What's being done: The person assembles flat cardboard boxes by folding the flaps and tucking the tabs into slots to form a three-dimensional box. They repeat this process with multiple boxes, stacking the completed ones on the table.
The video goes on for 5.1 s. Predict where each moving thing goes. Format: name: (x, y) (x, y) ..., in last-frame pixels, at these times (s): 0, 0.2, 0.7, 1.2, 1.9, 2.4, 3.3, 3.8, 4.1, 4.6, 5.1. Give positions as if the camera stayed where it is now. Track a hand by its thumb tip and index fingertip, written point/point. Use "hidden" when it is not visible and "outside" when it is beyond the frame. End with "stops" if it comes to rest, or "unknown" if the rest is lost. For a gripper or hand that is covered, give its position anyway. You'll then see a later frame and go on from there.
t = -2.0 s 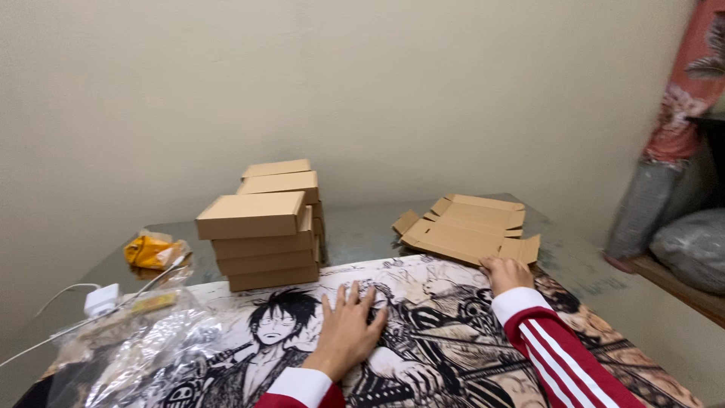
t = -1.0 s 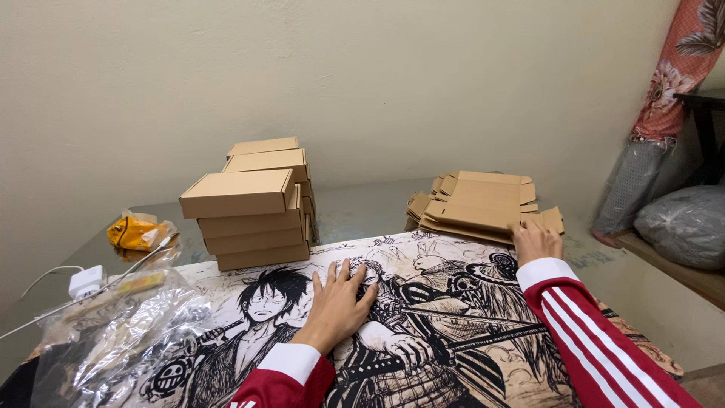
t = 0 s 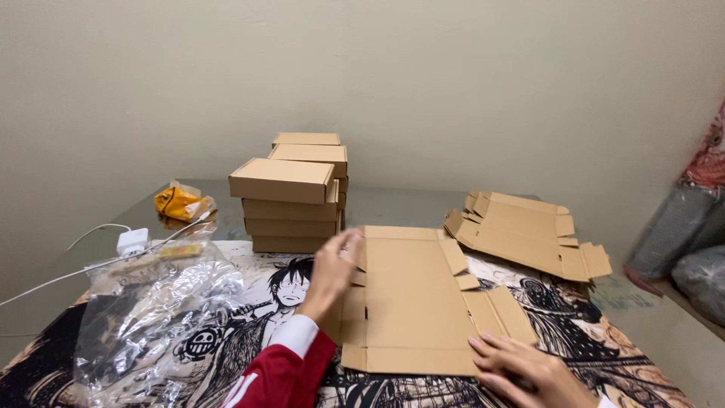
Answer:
flat brown cardboard box blank: (410, 300) (413, 307) (409, 310) (409, 310) (405, 321) (397, 320) (397, 319) stops
left hand: (358, 235)/(359, 230) (384, 295)/(370, 269) (420, 130)/(434, 119) (426, 151)/(442, 175) (398, 266)/(381, 251) (382, 262)/(371, 249) stops
right hand: (483, 383)/(476, 364) (496, 398)/(479, 373) (515, 235)/(585, 254) (412, 151)/(424, 208) (415, 257)/(430, 250) (416, 259)/(433, 250) (415, 258)/(432, 251) (417, 257)/(434, 248) (423, 255)/(436, 252) (425, 261)/(436, 265) (403, 265)/(417, 262)

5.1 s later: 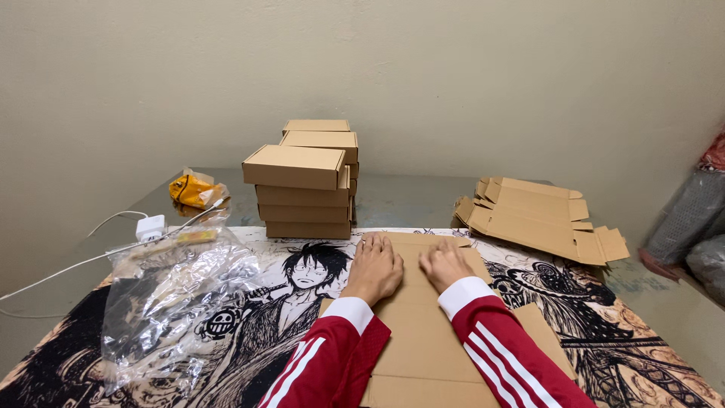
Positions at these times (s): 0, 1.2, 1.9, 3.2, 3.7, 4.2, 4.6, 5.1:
left hand: (398, 255)/(387, 240) (404, 241)/(384, 240) (404, 253)/(383, 242) (401, 259)/(383, 242) (402, 258)/(383, 242) (400, 256)/(385, 248) (404, 267)/(384, 247) (408, 265)/(384, 268)
right hand: (419, 256)/(433, 253) (405, 261)/(408, 250) (442, 259)/(458, 250) (442, 260)/(456, 257) (444, 271)/(461, 262) (441, 265)/(458, 251) (444, 262)/(457, 250) (452, 284)/(466, 265)

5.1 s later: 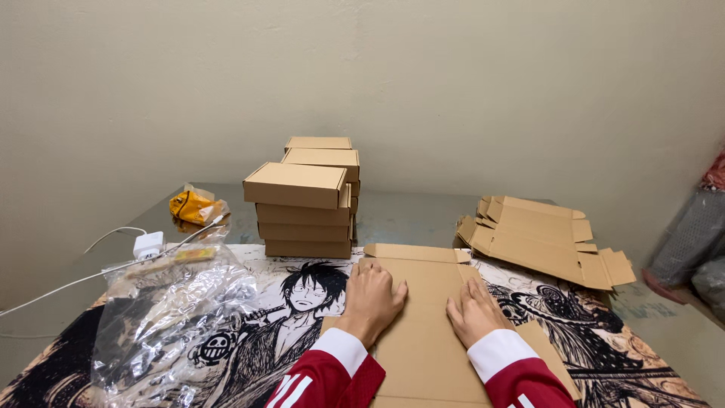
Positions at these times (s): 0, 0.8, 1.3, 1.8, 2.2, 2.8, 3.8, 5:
flat brown cardboard box blank: (424, 318) (424, 312) (427, 304) (424, 305) (424, 303) (425, 303) (426, 303) (426, 296)
left hand: (405, 282)/(381, 285) (400, 293)/(384, 274) (403, 289)/(385, 289) (406, 309)/(386, 278) (405, 308)/(398, 291) (395, 282)/(386, 272) (407, 304)/(394, 280) (396, 313)/(389, 296)
right hand: (450, 302)/(464, 283) (455, 300)/(463, 284) (460, 299)/(466, 289) (456, 311)/(462, 294) (446, 328)/(443, 303) (378, 313)/(382, 278) (463, 316)/(458, 293) (484, 329)/(473, 301)

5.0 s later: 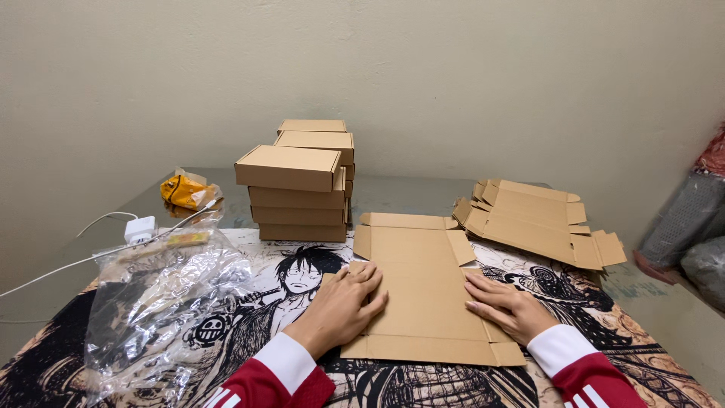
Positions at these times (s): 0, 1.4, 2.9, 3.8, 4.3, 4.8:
left hand: (386, 295)/(381, 278) (386, 325)/(373, 280) (380, 320)/(376, 282) (360, 285)/(354, 259) (365, 283)/(354, 258) (385, 306)/(363, 263)
right hand: (475, 310)/(464, 283) (482, 355)/(469, 291) (404, 333)/(415, 287) (349, 309)/(353, 288) (348, 311)/(353, 283) (357, 323)/(346, 289)

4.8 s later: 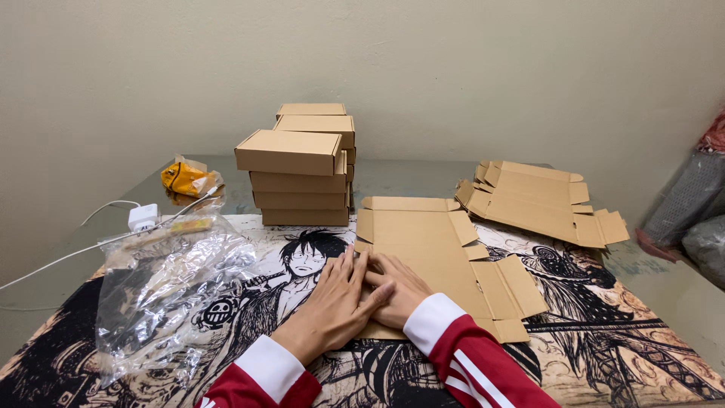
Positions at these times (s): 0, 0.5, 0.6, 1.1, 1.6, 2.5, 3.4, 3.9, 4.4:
left hand: (391, 287)/(367, 245) (378, 288)/(371, 257) (375, 287)/(372, 257) (380, 292)/(370, 258) stops
right hand: (362, 304)/(350, 271) (377, 331)/(378, 265) (376, 318)/(379, 264) (450, 311)/(449, 263) (486, 294)/(471, 268) (484, 294)/(471, 267) (484, 294)/(471, 267) (479, 289)/(471, 263) (481, 308)/(472, 269)

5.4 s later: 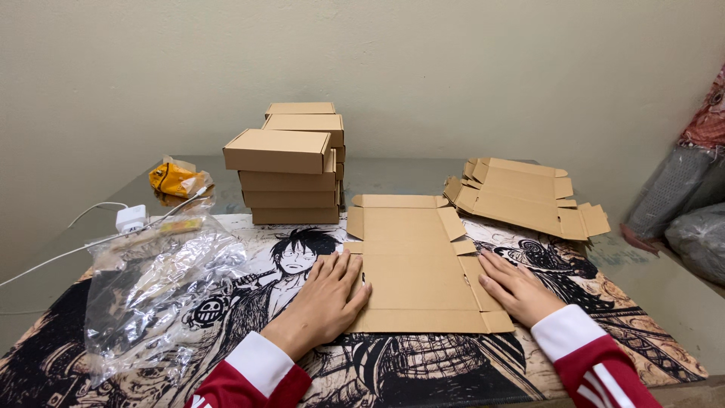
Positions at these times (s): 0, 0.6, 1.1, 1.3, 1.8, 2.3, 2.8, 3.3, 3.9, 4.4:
flat brown cardboard box blank: (408, 256) (409, 258) (408, 259) (408, 258) (409, 260) (408, 259) (409, 259) (412, 269) (410, 287) (402, 284)
left hand: (370, 287)/(361, 255) (369, 288)/(361, 257) (370, 287)/(360, 255) (369, 288)/(360, 256) (370, 289)/(360, 256) (377, 293)/(360, 256) (364, 290)/(361, 259) (366, 309)/(363, 272) (389, 261)/(388, 245) (375, 216)/(367, 217)
right hand: (484, 282)/(478, 257) (486, 283)/(480, 261) (489, 286)/(480, 263) (482, 321)/(481, 262) (466, 312)/(480, 262) (424, 302)/(446, 263) (376, 291)/(383, 262) (371, 251)/(377, 230) (360, 243)/(369, 218) (386, 234)/(390, 232)

